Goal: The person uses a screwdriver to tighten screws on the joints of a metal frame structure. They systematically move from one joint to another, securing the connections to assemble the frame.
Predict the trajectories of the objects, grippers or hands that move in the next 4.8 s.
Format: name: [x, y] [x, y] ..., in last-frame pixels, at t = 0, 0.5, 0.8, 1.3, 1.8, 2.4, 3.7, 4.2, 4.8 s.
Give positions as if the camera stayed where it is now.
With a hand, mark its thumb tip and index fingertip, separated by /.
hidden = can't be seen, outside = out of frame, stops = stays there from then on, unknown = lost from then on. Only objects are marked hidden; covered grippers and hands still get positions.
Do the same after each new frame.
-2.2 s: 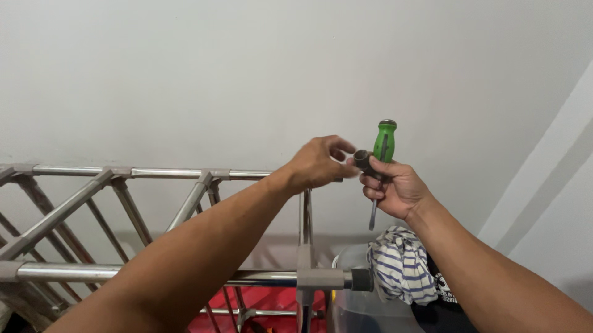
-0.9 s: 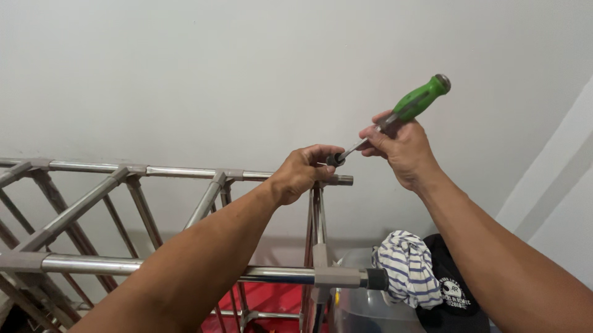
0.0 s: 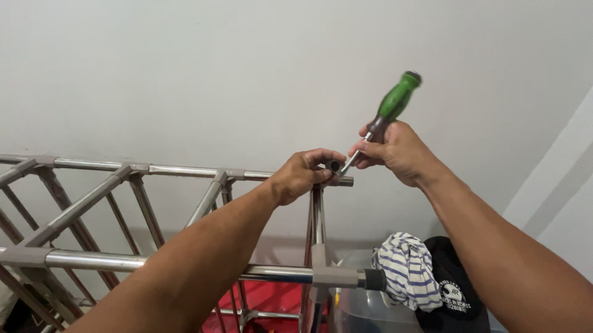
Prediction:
green-handled flat screwdriver: [381, 122] [380, 120] [381, 120] [384, 119] [396, 120] [397, 124] [388, 123] [401, 126] [405, 128]
left hand: [331, 172]/[345, 161] [331, 171]/[343, 161] [333, 175]/[346, 164] [334, 171]/[348, 162] [335, 171]/[349, 159] [331, 158]/[343, 155] [328, 148]/[335, 158] [336, 156]/[339, 152] [336, 161]/[340, 151]
right hand: [360, 143]/[361, 134] [355, 140]/[358, 130] [360, 142]/[361, 132] [359, 137]/[364, 128] [372, 136]/[375, 128] [369, 139]/[373, 127] [357, 138]/[363, 128] [373, 134]/[377, 127] [378, 135]/[386, 128]

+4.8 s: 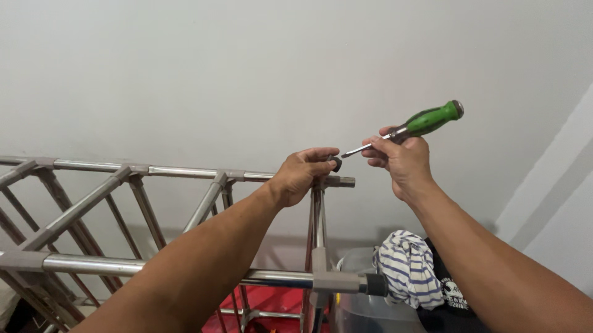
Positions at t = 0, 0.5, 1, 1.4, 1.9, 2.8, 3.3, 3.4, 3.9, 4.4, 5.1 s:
green-handled flat screwdriver: [402, 131] [406, 143] [396, 133] [347, 112] [322, 142] [322, 136] [322, 142] [327, 138] [332, 139] [305, 144] [319, 139]
black rubber end cap: [335, 164] [332, 161] [315, 152] [280, 141] [257, 162] [268, 172] [268, 177] [266, 172] [271, 168] [268, 171] [273, 173]
left hand: [334, 164]/[337, 153] [331, 162]/[335, 152] [303, 143]/[323, 148] [274, 131]/[280, 142] [260, 153]/[260, 156] [288, 182]/[274, 174] [286, 187]/[270, 180] [282, 180]/[270, 174] [261, 159]/[275, 165] [257, 161]/[276, 166] [265, 160]/[281, 171]
right hand: [375, 138]/[383, 131] [380, 148]/[386, 142] [371, 137]/[374, 133] [318, 119]/[329, 112] [300, 142]/[302, 145] [299, 146]/[306, 138] [301, 150]/[306, 148] [305, 144]/[311, 141] [308, 142]/[313, 138] [280, 155]/[284, 151] [298, 148]/[296, 153]

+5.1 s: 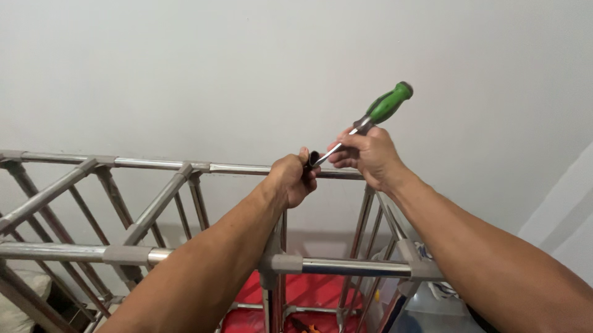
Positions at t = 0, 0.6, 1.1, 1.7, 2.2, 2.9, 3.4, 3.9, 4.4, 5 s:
green-handled flat screwdriver: [364, 125] [356, 127] [361, 130] [356, 128] [369, 129] [368, 127] [366, 131] [364, 134] stops
right hand: [343, 134]/[341, 138] [334, 141]/[334, 144] [343, 141]/[342, 142] [334, 142]/[332, 147] [345, 135]/[343, 139] [345, 139]/[344, 140] [342, 141]/[341, 142] [341, 144]/[341, 145] [337, 144]/[338, 145] [343, 144]/[342, 146]

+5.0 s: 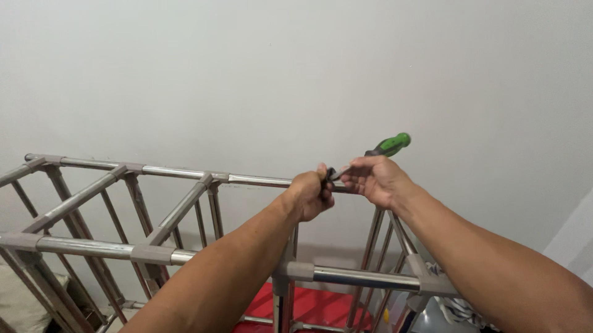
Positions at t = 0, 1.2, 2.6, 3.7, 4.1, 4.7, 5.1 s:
green-handled flat screwdriver: [372, 154] [387, 143] [390, 138] [391, 167] [416, 165] [413, 166] [412, 172]
black rubber end cap: [329, 175] [327, 175] [339, 177] [376, 173] [402, 173] [395, 177] [400, 180]
left hand: [322, 165]/[329, 177] [316, 168]/[332, 172] [341, 182]/[342, 169] [374, 164]/[369, 169] [392, 170]/[394, 163] [395, 191]/[386, 185] [395, 191]/[387, 186]
right hand: [354, 161]/[353, 163] [358, 151]/[366, 147] [364, 148]/[366, 150] [377, 178]/[375, 169] [400, 177]/[401, 168] [400, 180]/[398, 169] [401, 187]/[400, 176]

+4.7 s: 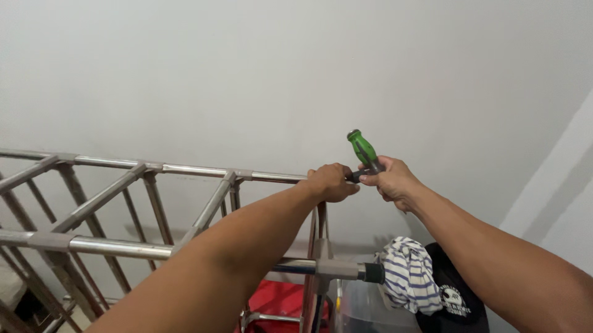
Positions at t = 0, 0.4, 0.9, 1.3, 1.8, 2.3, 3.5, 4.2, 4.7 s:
green-handled flat screwdriver: [373, 166] [373, 172] [372, 178] [372, 177] [369, 176] [369, 176] [370, 178] [362, 177] [320, 193]
black rubber end cap: [357, 177] [361, 179] [359, 184] [359, 186] [357, 185] [356, 187] [356, 186] [348, 189] [347, 200]
left hand: [357, 190]/[349, 184] [357, 190]/[351, 185] [352, 190]/[349, 183] [353, 192]/[347, 186] [352, 191]/[345, 184] [351, 189]/[345, 186] [353, 195]/[343, 183] [294, 195]/[285, 179] [214, 234]/[213, 228]
right hand: [361, 179]/[360, 169] [362, 186]/[362, 175] [359, 191]/[359, 182] [360, 190]/[360, 183] [358, 188]/[357, 182] [357, 183]/[356, 184] [356, 184]/[359, 185] [350, 185]/[353, 185] [297, 212]/[308, 204]

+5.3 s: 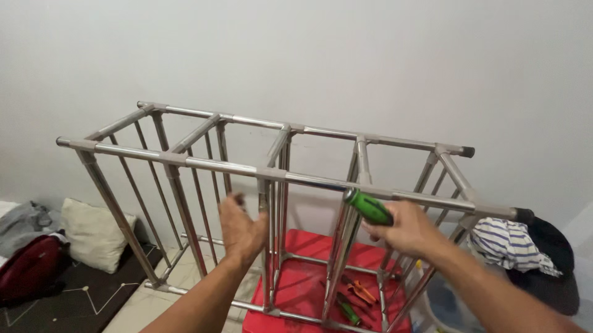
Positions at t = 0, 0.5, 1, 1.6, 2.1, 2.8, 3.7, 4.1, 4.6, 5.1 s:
green-handled flat screwdriver: [386, 218] [364, 223] [385, 153] [386, 161] [382, 163] [358, 197] [362, 194] [372, 156] [362, 144] [476, 141]
black rubber end cap: [468, 152] [468, 152] [445, 119] [422, 88] [425, 114] [411, 153] hidden hidden hidden [425, 265]
tubular metal rack: [276, 220] [273, 214] [290, 180] [297, 176] [297, 198] [286, 204] [292, 220] [304, 212] [297, 195] [300, 187]
left hand: [260, 213]/[242, 198] [275, 218]/[268, 213] [296, 149]/[291, 151] [303, 145]/[302, 158] [295, 195]/[294, 215] [290, 174]/[288, 197] [290, 161]/[287, 169] [300, 124]/[300, 125] [315, 175]/[298, 174] [308, 155]/[294, 160]
right hand: [368, 232]/[371, 231] [345, 221]/[353, 213] [369, 149]/[364, 150] [373, 149]/[365, 155] [369, 152]/[360, 155] [344, 212]/[349, 213] [359, 190]/[355, 182] [368, 156]/[362, 146] [359, 145]/[355, 146] [465, 147]/[464, 140]

